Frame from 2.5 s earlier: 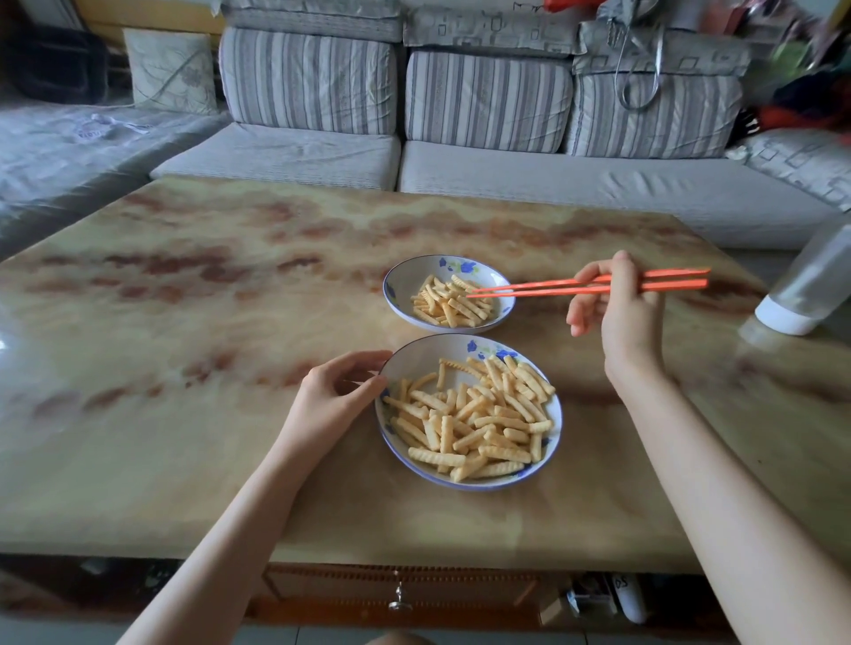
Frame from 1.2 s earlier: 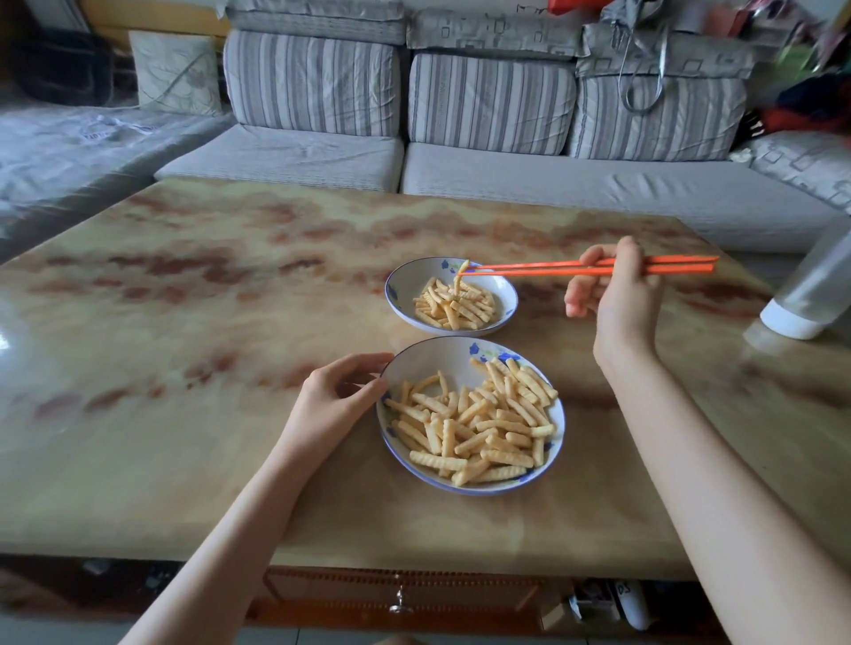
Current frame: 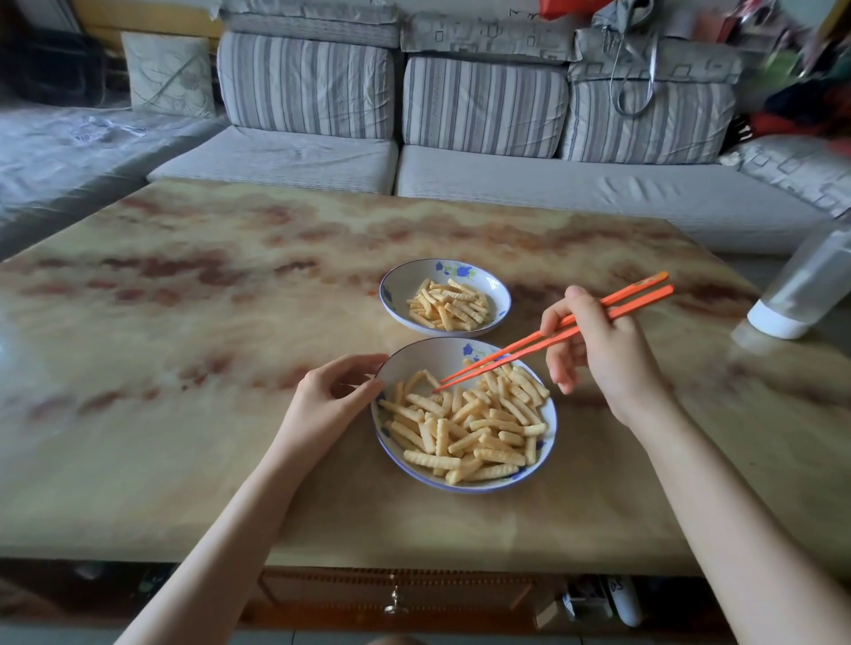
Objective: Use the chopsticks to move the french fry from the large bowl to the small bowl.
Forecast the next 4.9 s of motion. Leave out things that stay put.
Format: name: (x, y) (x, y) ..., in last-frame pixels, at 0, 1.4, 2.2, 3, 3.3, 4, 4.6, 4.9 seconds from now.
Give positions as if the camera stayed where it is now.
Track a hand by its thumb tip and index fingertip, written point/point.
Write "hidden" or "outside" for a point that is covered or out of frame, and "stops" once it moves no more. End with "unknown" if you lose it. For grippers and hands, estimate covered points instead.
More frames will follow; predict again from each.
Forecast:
pair of orange chopsticks: (556, 334) (600, 293) (604, 330) (611, 312) (583, 317) (615, 327) (624, 325) (612, 310)
french fry: hidden (473, 367) (474, 367) (473, 308) (472, 307) hidden hidden hidden
french fry: hidden hidden hidden (483, 377) (483, 377) (483, 379) (477, 355) (479, 299)
right hand: (572, 289)/(547, 332) (632, 260)/(593, 288) (624, 291)/(591, 328) (648, 291)/(608, 308) (609, 293)/(569, 312) (634, 283)/(605, 325) (650, 287)/(616, 321) (645, 287)/(610, 306)

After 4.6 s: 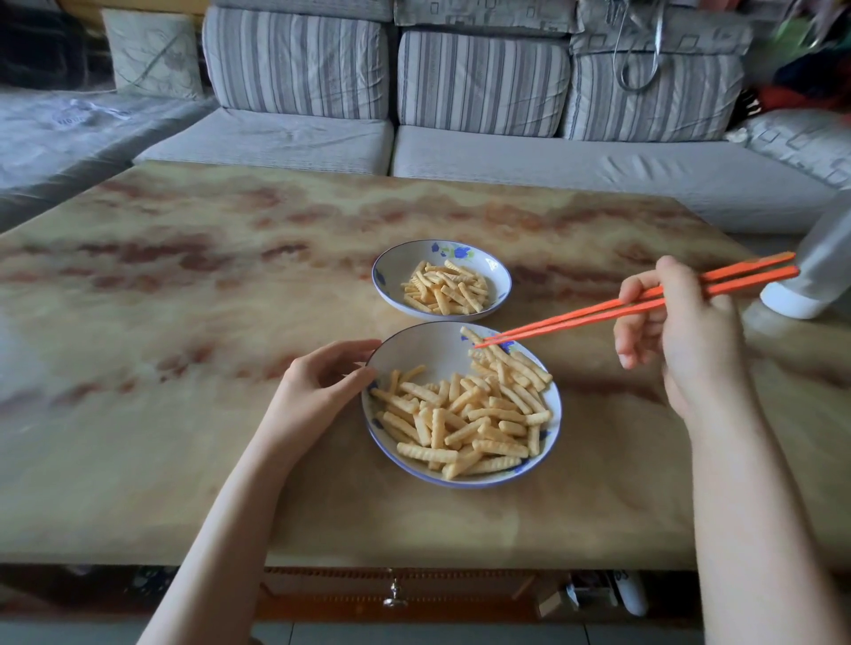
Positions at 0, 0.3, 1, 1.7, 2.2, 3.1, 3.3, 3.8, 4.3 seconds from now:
pair of orange chopsticks: (636, 305) (622, 288) (612, 287) (604, 310) (613, 290) (655, 296) (670, 300) (676, 310) (662, 303)
french fry: (475, 339) (477, 279) hidden hidden hidden hidden hidden hidden hidden
french fry: hidden hidden (479, 359) (475, 361) (464, 290) hidden hidden hidden hidden
french fry: hidden hidden hidden hidden (533, 367) (533, 367) (533, 367) (531, 371) (500, 352)
right hand: (665, 261)/(627, 300) (658, 262)/(620, 283) (648, 255)/(610, 283) (627, 264)/(595, 306) (652, 268)/(618, 285) (678, 251)/(643, 292) (686, 250)/(652, 298) (692, 260)/(661, 308) (695, 259)/(663, 292)

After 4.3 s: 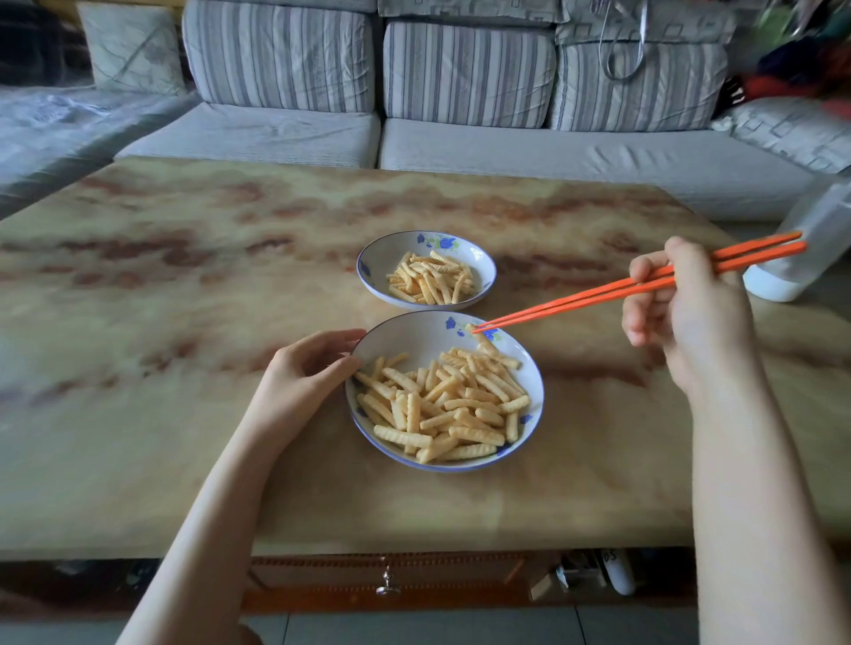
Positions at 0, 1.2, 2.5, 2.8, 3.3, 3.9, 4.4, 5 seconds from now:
pair of orange chopsticks: (638, 286) (632, 278) (606, 267) (571, 268) (598, 263) (608, 296) (613, 262) (566, 269)
french fry: hidden (498, 357) (467, 267) (462, 260) hidden hidden hidden hidden
french fry: hidden hidden hidden hidden (474, 364) (472, 364) (458, 265) (456, 263)
right hand: (670, 241)/(638, 275) (656, 237)/(619, 274) (641, 242)/(604, 263) (602, 245)/(562, 267) (626, 229)/(592, 258) (630, 248)/(601, 291) (648, 237)/(615, 258) (593, 247)/(552, 268)

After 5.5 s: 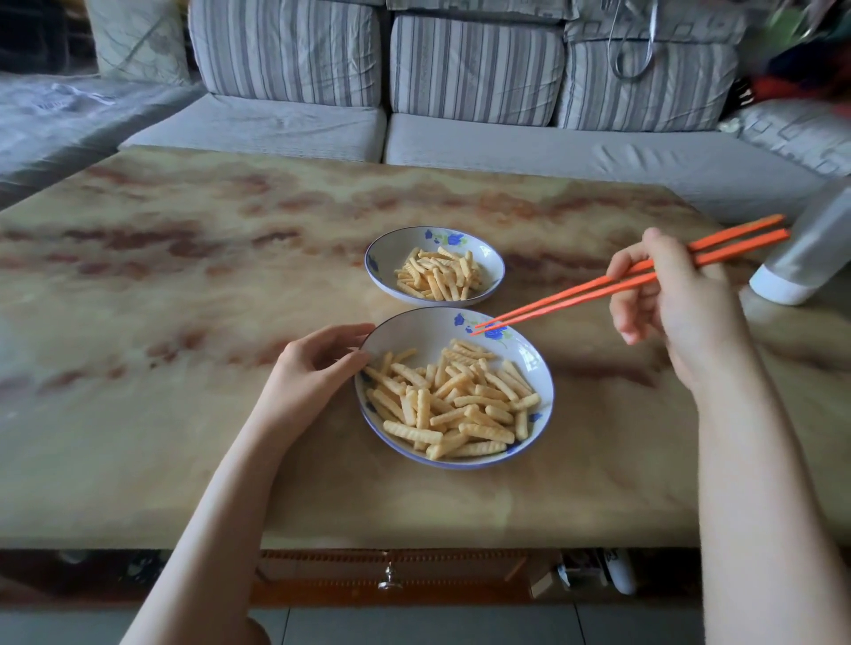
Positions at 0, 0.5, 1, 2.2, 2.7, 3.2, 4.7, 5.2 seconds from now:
pair of orange chopsticks: (630, 278) (594, 294) (573, 262) (607, 290) (606, 265) (537, 274) (564, 263) (594, 254)
french fry: (469, 348) (467, 350) (440, 268) hidden hidden hidden hidden hidden
french fry: hidden hidden (470, 355) (465, 353) (450, 272) (421, 279) hidden hidden
french fry: hidden hidden hidden hidden hidden (455, 356) (441, 256) hidden
right hand: (649, 234)/(616, 276) (617, 251)/(589, 289) (608, 233)/(570, 257) (623, 245)/(594, 287) (637, 240)/(606, 260) (564, 246)/(527, 273) (596, 237)/(555, 260) (630, 225)/(591, 251)

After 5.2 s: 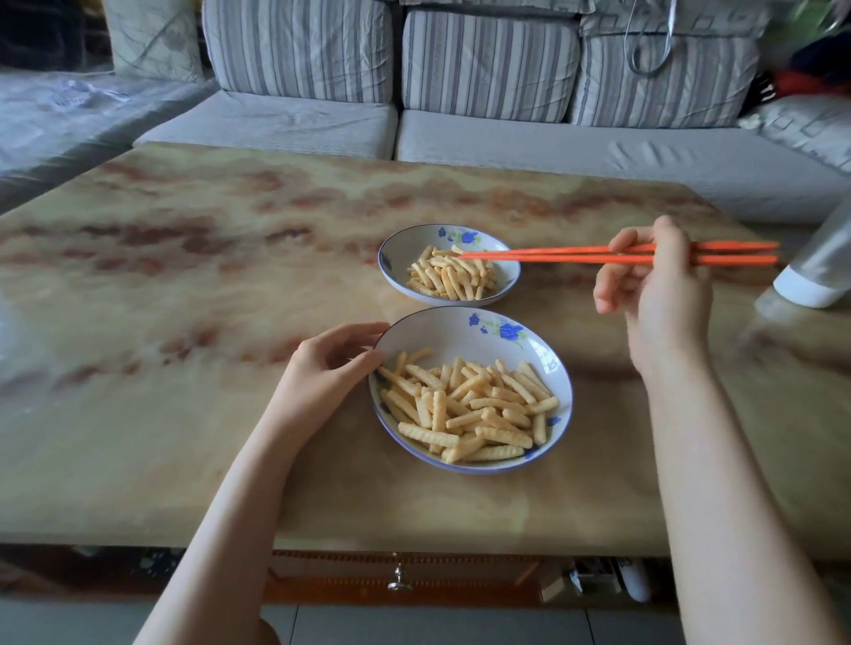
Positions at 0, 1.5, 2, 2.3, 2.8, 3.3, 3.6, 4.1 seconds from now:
pair of orange chopsticks: (617, 254) (547, 268) (569, 279) (546, 293) (557, 291) (580, 266) (581, 265) (540, 291)
french fry: (477, 370) (431, 277) hidden hidden hidden hidden hidden hidden
french fry: (419, 355) (419, 355) (419, 355) (416, 358) (420, 355) (435, 275) hidden hidden
right hand: (656, 223)/(615, 251) (580, 236)/(538, 267) (594, 230)/(563, 275) (569, 242)/(542, 289) (581, 240)/(555, 285) (614, 238)/(578, 263) (611, 238)/(573, 263) (560, 239)/(530, 288)

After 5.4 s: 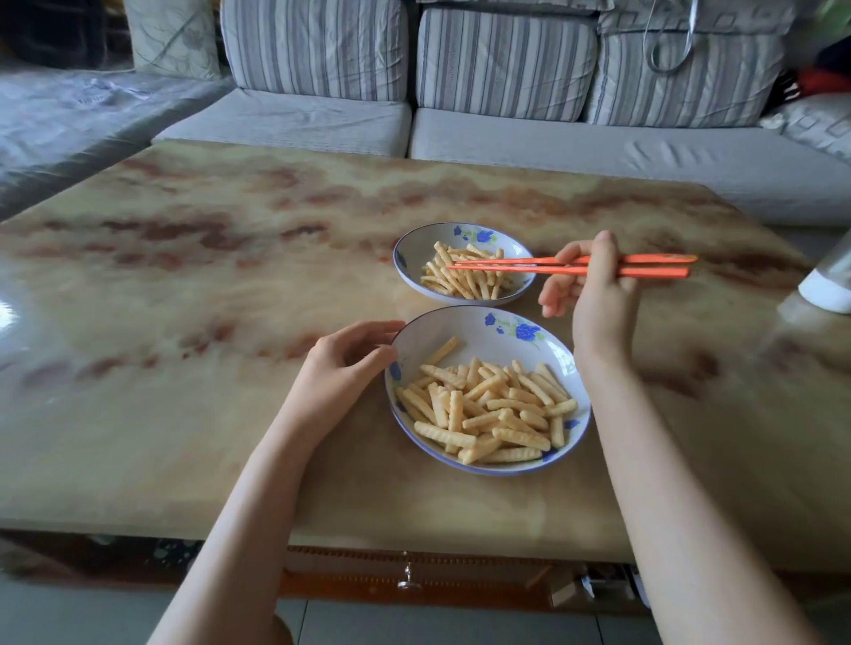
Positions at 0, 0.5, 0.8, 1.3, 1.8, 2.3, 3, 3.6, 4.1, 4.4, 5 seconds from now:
pair of orange chopsticks: (570, 266) (602, 260) (585, 285) (592, 287) (602, 256) (623, 257) (594, 298) (590, 288) (552, 260) (551, 258) (579, 290)
french fry: (441, 351) (441, 351) (441, 351) (438, 337) (470, 244) hidden hidden hidden hidden hidden hidden
french fry: (443, 375) (443, 375) (443, 375) (443, 375) (443, 375) (443, 375) (439, 374) (432, 348) (433, 259) hidden hidden
right hand: (604, 237)/(559, 264) (634, 219)/(596, 255) (605, 236)/(574, 280) (622, 240)/(598, 277) (638, 231)/(594, 254) (656, 220)/(618, 252) (615, 236)/(596, 288) (619, 232)/(595, 278) (583, 228)/(542, 259) (577, 221)/(536, 257) (597, 232)/(571, 282)

